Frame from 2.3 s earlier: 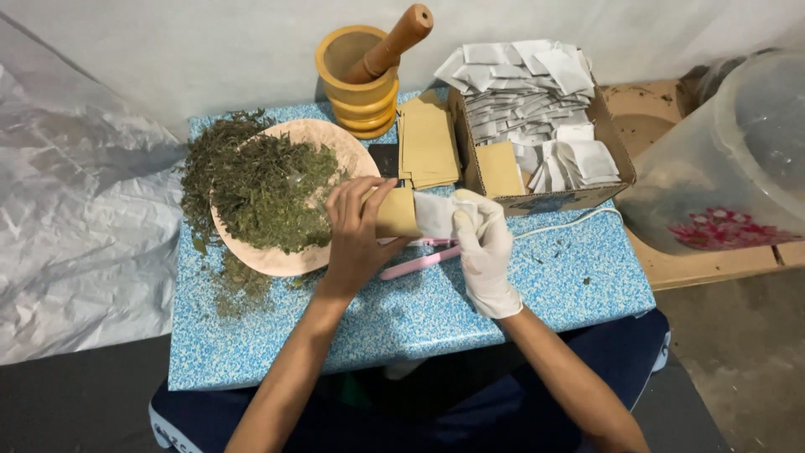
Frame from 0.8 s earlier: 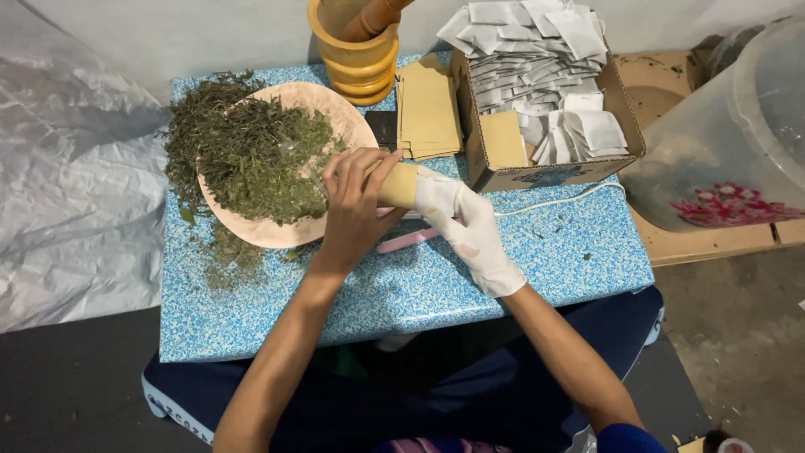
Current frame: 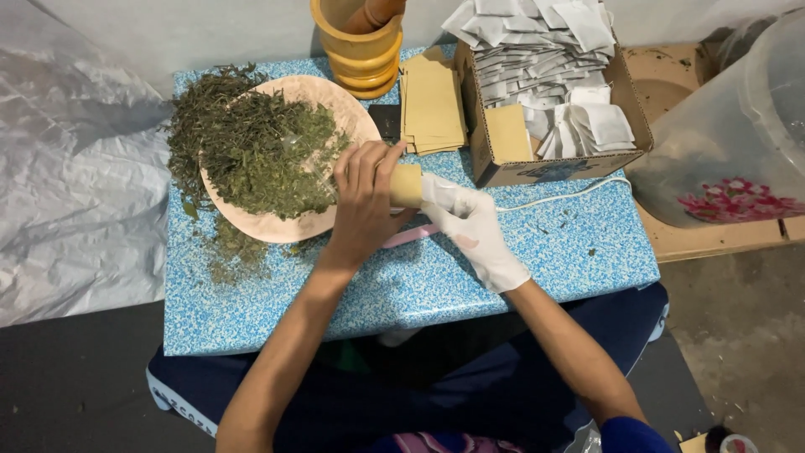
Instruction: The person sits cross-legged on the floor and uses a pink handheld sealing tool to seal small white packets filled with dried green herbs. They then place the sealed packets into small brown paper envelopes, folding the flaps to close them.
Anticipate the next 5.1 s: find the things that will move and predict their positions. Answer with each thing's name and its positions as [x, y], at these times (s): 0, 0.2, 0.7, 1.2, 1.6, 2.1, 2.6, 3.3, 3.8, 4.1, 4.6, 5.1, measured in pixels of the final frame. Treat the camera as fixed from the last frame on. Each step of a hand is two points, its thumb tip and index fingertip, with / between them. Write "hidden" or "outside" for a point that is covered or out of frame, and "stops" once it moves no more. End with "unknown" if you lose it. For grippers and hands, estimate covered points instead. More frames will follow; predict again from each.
white herb packet: [435, 191] [430, 198] [429, 192] [425, 200] [424, 188] [427, 200] [422, 207] [429, 207] hidden hidden hidden hidden
small brown paper envelope: [401, 185] [401, 194] [400, 189] [401, 196] [395, 188] [400, 196] [403, 202] [410, 203] [407, 201] stops
left hand: [425, 195]/[405, 140] [423, 194]/[408, 157] [421, 190]/[410, 152] [413, 188]/[417, 152] [411, 196]/[400, 141] [428, 197]/[409, 148] [424, 191]/[420, 152] [438, 225]/[420, 164] [432, 196]/[415, 157] [438, 199]/[413, 153] [432, 193]/[413, 149] [445, 217]/[417, 149]
right hand: [422, 207]/[416, 189] [410, 232]/[407, 213] [411, 221]/[413, 224] [417, 241]/[391, 201] [429, 210]/[436, 164] [420, 217]/[418, 201] [404, 239]/[397, 184] [399, 250]/[398, 180] [408, 240]/[395, 203] [426, 210]/[427, 168] [421, 205]/[426, 183] [398, 235]/[411, 166]

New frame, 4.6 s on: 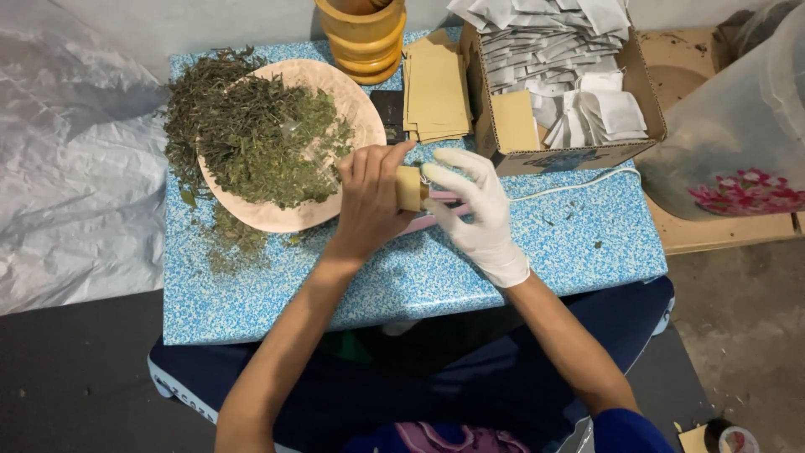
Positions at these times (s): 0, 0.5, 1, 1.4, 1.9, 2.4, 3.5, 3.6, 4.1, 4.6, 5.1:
small brown paper envelope: [405, 187] [406, 189] [410, 194] [396, 189] [404, 192] [399, 191] [403, 196] [401, 195] [403, 195] [402, 196] [423, 188]
left hand: [434, 182]/[414, 137] [447, 208]/[419, 137] [441, 215]/[421, 150] [429, 177]/[397, 168] [427, 177]/[395, 171] [397, 166]/[389, 172] [406, 165]/[397, 174] [405, 166]/[393, 171] [409, 165]/[397, 172] [426, 177]/[392, 167] [426, 187]/[420, 183]
right hand: [422, 195]/[428, 172] [399, 227]/[412, 155] [395, 231]/[407, 155] [403, 207]/[406, 190] [399, 223]/[408, 167] [403, 225]/[409, 180] [383, 236]/[396, 157] [391, 235]/[409, 217] [390, 235]/[413, 222] [398, 216]/[425, 154] [443, 183]/[466, 137]

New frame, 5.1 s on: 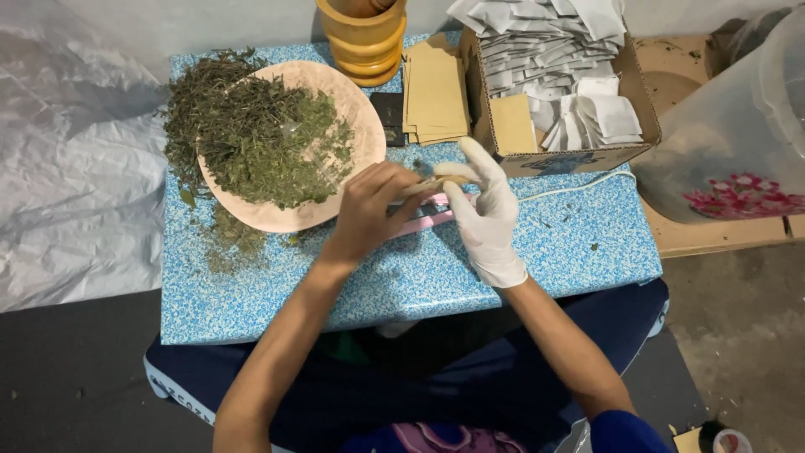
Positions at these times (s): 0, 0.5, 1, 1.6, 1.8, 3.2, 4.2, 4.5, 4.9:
small brown paper envelope: [425, 187] [392, 166] [386, 165] [378, 165] [376, 167] [373, 162] [371, 165] [367, 165] [391, 180]
pink handheld heat sealer: [434, 210] [434, 210] [434, 210] [434, 210] [434, 210] [434, 210] [422, 211] [439, 186] [446, 169]
left hand: [428, 187]/[423, 182] [396, 166]/[377, 159] [397, 165]/[371, 149] [387, 164]/[368, 160] [380, 164]/[363, 161] [377, 162]/[355, 146] [378, 159]/[360, 163] [363, 152]/[363, 163] [378, 165]/[390, 182]
right hand: [445, 182]/[470, 138] [442, 188]/[461, 135] [423, 182]/[422, 148] [419, 181]/[417, 175] [419, 186]/[422, 188] [390, 222]/[397, 165] [395, 247]/[404, 182] [399, 214]/[419, 169] [397, 194]/[416, 151]

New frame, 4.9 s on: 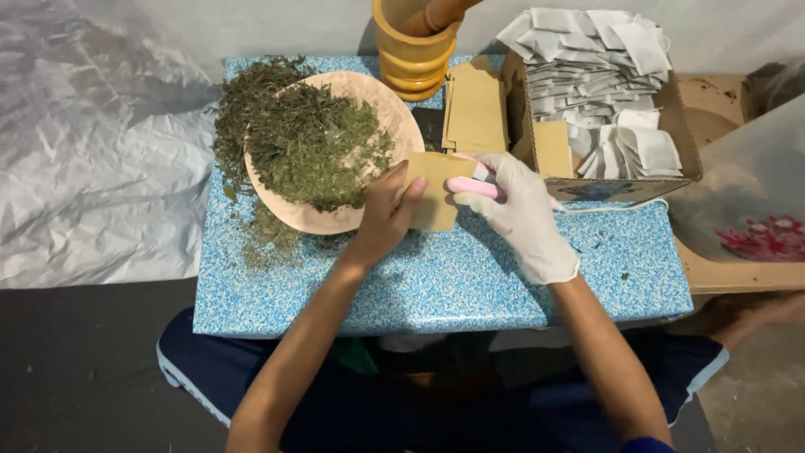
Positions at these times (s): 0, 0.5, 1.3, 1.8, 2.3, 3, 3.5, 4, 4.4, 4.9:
small brown paper envelope: [434, 190] [437, 196] [424, 206] [429, 207] [434, 212] [443, 208] [442, 208] [439, 207] [438, 205] [432, 203]
pink handheld heat sealer: [488, 184] [473, 181] [456, 199] [456, 195] [457, 200] [469, 193] [472, 191] [476, 189] [479, 187] [483, 188]
left hand: [424, 175]/[431, 192] [430, 185]/[431, 202] [440, 196]/[441, 195] [431, 189]/[439, 191] [436, 200]/[436, 197] [447, 202]/[441, 191] [445, 196]/[445, 187] [444, 190]/[449, 188] [443, 185]/[445, 188] [437, 182]/[437, 188]
right hand: [438, 205]/[459, 165] [431, 206]/[451, 170] [423, 214]/[436, 184] [440, 202]/[438, 171] [462, 180]/[475, 198] [457, 177]/[476, 195] [459, 177]/[477, 190] [476, 171]/[480, 187] [488, 167]/[484, 185] [487, 166]/[487, 184]

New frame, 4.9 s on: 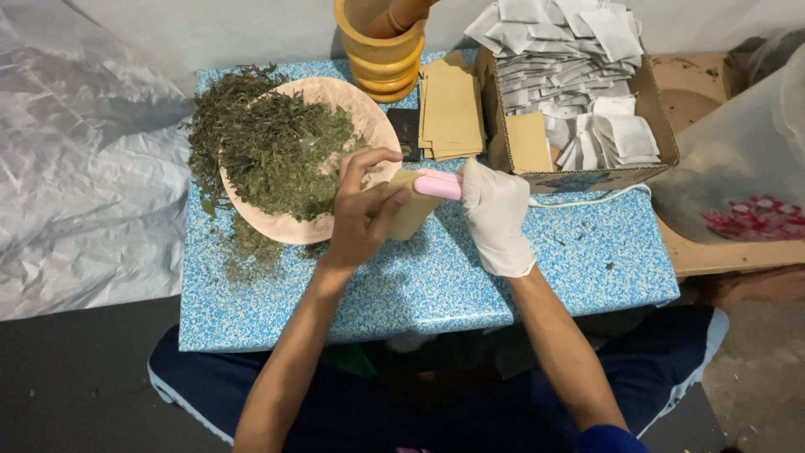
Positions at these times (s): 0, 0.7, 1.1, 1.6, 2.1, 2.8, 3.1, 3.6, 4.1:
left hand: [410, 186]/[411, 191] [405, 184]/[403, 194] [407, 186]/[400, 195] [412, 189]/[407, 197] [418, 200]/[416, 203] [399, 184]/[401, 193] [399, 187]/[404, 191] [399, 185]/[406, 184] [418, 197]/[425, 189]
right hand: [461, 166]/[463, 184] [468, 176]/[472, 194] [467, 176]/[472, 195] [464, 179]/[469, 195] [457, 179]/[465, 197] [473, 173]/[477, 193] [463, 185]/[471, 188] [427, 194]/[469, 174] [419, 213]/[449, 187]

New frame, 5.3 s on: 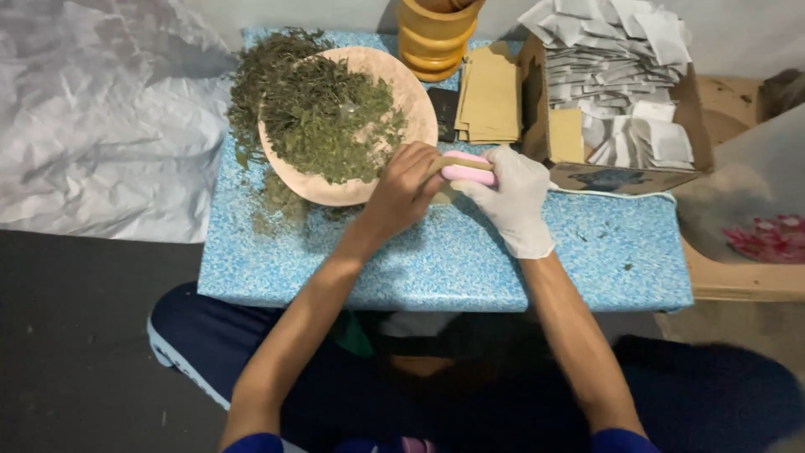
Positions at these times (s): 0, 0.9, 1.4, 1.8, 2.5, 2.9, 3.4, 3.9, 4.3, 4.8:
pink handheld heat sealer: [485, 171] [485, 161] [488, 168] [488, 170] [479, 178] [484, 175] [495, 170] [498, 170] stops
left hand: [449, 169]/[452, 165] [448, 165]/[442, 181] [452, 171]/[453, 169] [455, 173]/[455, 170] [453, 171]/[455, 180] [461, 194]/[456, 176] [454, 172]/[462, 172] [458, 169]/[465, 171] [456, 164]/[460, 164] [453, 162]/[452, 167]
right hand: [445, 191]/[480, 166] [449, 177]/[479, 158] [448, 186]/[479, 166] [450, 182]/[475, 170] [443, 194]/[470, 175] [450, 186]/[472, 171] [457, 181]/[481, 167] [456, 180]/[481, 166] [458, 176]/[484, 167] [462, 171]/[487, 164]

